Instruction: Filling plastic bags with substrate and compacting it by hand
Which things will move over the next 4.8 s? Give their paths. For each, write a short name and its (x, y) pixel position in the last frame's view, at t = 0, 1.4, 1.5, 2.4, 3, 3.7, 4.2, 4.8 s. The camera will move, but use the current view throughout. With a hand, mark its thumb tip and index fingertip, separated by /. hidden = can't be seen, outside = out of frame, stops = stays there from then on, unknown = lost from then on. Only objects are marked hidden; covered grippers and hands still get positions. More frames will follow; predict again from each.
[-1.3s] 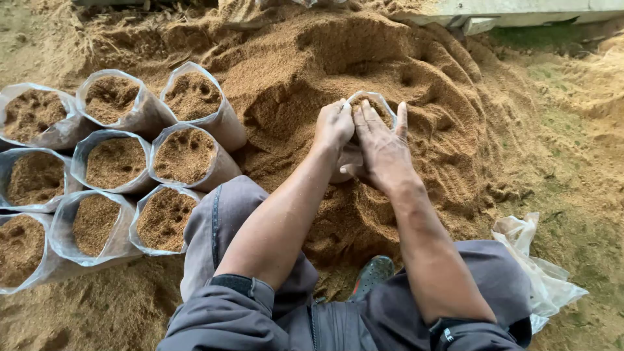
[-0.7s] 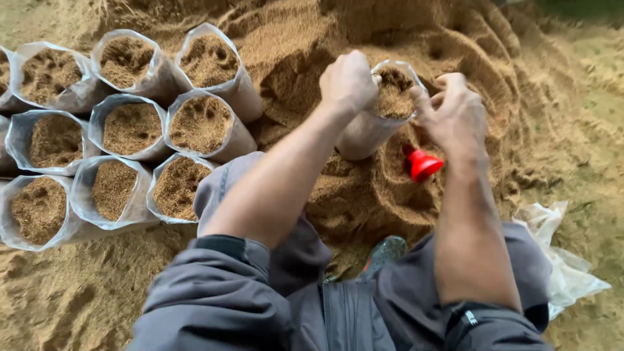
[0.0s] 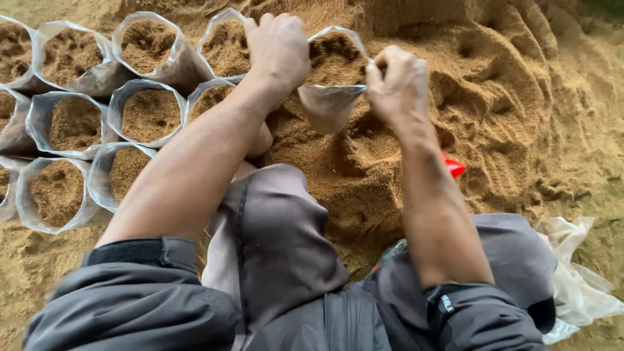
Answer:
clear plastic bag of substrate: (333, 80) (313, 72) (316, 69) (315, 82) stops
clear plastic bag: hidden (536, 168) hidden hidden hidden (591, 188) (502, 102) (427, 129)
left hand: (298, 57)/(295, 51) (319, 84)/(318, 69) (322, 86)/(320, 69) (391, 91)/(354, 86) (400, 172)/(405, 124) (427, 186)/(438, 137) (449, 180)/(459, 143) (425, 122)/(414, 103)
right hand: (377, 69)/(376, 71) (348, 62)/(340, 62) (348, 61)/(339, 58) (568, 159)/(572, 157) (590, 247)/(586, 248) outside/(619, 191) (549, 64)/(554, 67) (483, 84)/(456, 84)

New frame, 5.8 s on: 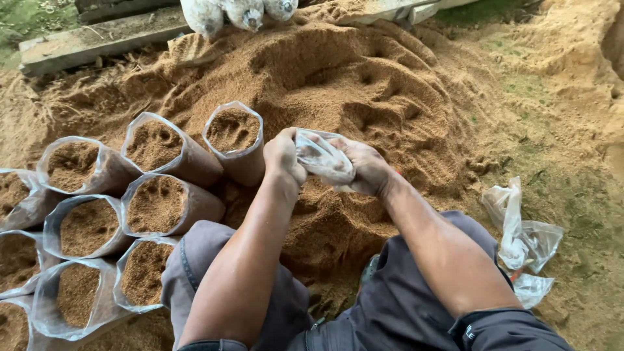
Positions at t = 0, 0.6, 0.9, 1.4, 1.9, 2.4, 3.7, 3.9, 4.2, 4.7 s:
clear plastic bag: (324, 158) (334, 140) (346, 141) (346, 153) (342, 158) (334, 158) (333, 133) stops
red funnel-shaped scoop: (384, 176) (384, 176) (384, 176) (384, 176) (384, 176) (384, 176) (380, 154) (374, 154) (375, 156) (369, 164)
left hand: (299, 136)/(299, 139) (343, 133)/(325, 137) (331, 153)/(322, 136) (321, 163)/(323, 144) (323, 148)/(330, 146) (321, 150)/(328, 147) (318, 130)/(322, 124) (321, 133)/(323, 127) (320, 140)/(318, 125) (321, 140)/(319, 121)
right hand: (328, 141)/(322, 140) (377, 112)/(354, 123) (379, 111)/(379, 119) (376, 129)/(371, 125) (350, 142)/(351, 125) (341, 159)/(328, 145) (385, 158)/(395, 134) (376, 161)/(387, 144) (369, 167)/(384, 153) (368, 153)/(367, 157)

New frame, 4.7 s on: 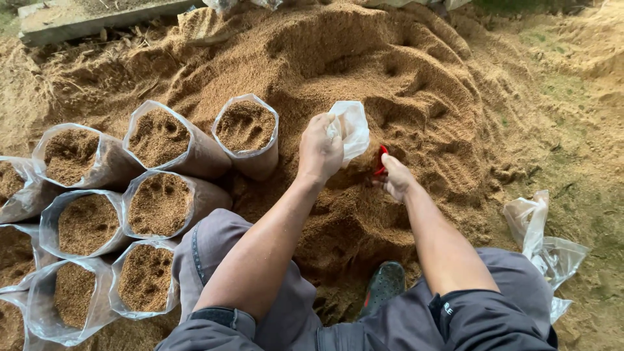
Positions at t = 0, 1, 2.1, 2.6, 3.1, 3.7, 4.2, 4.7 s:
clear plastic bag: (349, 132) (347, 150) (339, 139) (338, 153) (336, 142) (341, 145) (342, 153) (343, 145)
red funnel-shaped scoop: (381, 161) (361, 117) (380, 145) (345, 134) (387, 203) (375, 188) (357, 133) (370, 170)
left hand: (336, 139)/(335, 116) (342, 140)/(339, 121) (325, 142)/(326, 124) (328, 145)/(328, 128) (330, 146)/(329, 136) (330, 149)/(332, 129) (330, 149)/(338, 121) (330, 147)/(329, 130)
right hand: (382, 151)/(380, 154) (345, 129)/(365, 100) (383, 137)/(381, 137) (336, 136)/(353, 110) (385, 197)/(399, 198) (382, 173)/(378, 173) (360, 130)/(375, 114) (369, 142)/(385, 144)

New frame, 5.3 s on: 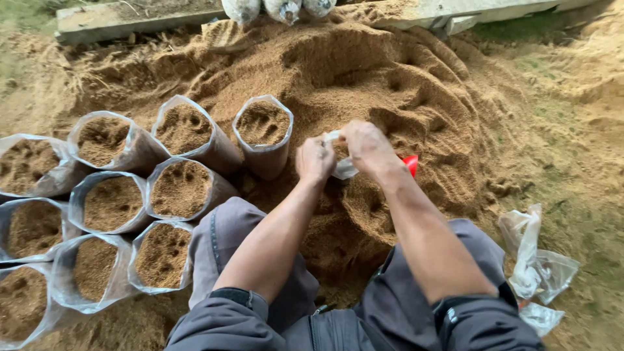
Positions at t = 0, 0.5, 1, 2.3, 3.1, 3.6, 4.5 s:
left hand: (328, 143)/(332, 150) (326, 140)/(334, 139) (332, 139)/(339, 137) (332, 149)/(328, 152) (329, 149)/(332, 149) (329, 146)/(326, 142) (329, 146)/(338, 146)
right hand: (344, 142)/(345, 143) (335, 155)/(332, 160) (334, 157)/(331, 161) (337, 169)/(342, 165) (332, 153)/(330, 152) (340, 172)/(354, 175) (361, 148)/(362, 150)

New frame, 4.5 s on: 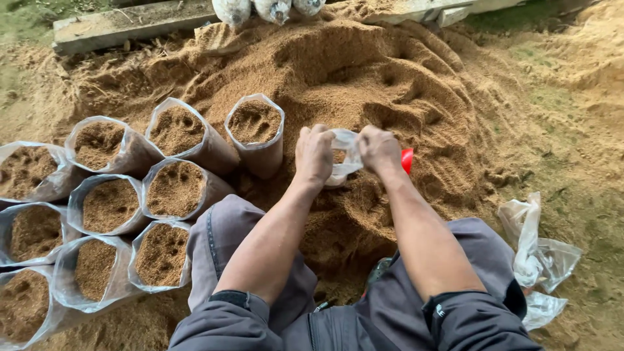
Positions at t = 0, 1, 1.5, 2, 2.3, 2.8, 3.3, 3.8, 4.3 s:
clear plastic bag: (342, 156) (338, 151) (335, 145) (341, 139) (341, 137) (344, 140) (332, 144) (336, 150) (344, 150)
red funnel-shaped scoop: (407, 160) (403, 159) (419, 142) (374, 142) (382, 140) (384, 112) (391, 123) (397, 158) (397, 158)
left hand: (327, 142)/(335, 142) (328, 155)/(325, 152) (325, 164)/(321, 139) (326, 147)/(326, 123) (330, 138)/(324, 116) (337, 139)/(330, 118) (321, 144)/(303, 127) (318, 146)/(310, 132) (319, 142)/(322, 138)
right hand: (358, 143)/(359, 145) (413, 155)/(418, 167) (431, 149)/(437, 139) (370, 154)/(379, 135) (380, 146)/(383, 139) (372, 121)/(388, 102) (384, 131)/(401, 111) (359, 140)/(362, 147) (343, 150)/(341, 149)

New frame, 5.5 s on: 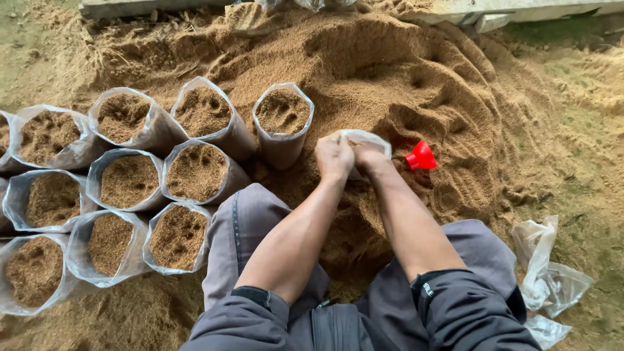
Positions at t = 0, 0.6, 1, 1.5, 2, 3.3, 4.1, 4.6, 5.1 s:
red funnel-shaped scoop: (421, 156) (421, 156) (421, 156) (421, 156) (421, 156) (421, 156) (418, 161) (412, 153) (411, 94)
left hand: (346, 141)/(350, 135) (351, 146)/(345, 149) (346, 139)/(342, 145) (345, 145)/(342, 151) (347, 139)/(342, 138) (344, 141)/(342, 130) (352, 163)/(329, 124) (349, 157)/(317, 128) (346, 147)/(338, 131)
right hand: (342, 151)/(345, 150) (346, 163)/(349, 163) (345, 150)/(341, 154) (351, 139)/(348, 142) (348, 160)/(344, 153) (339, 148)/(331, 147) (434, 147)/(439, 153) (413, 162)/(418, 156) (420, 105)/(420, 79)

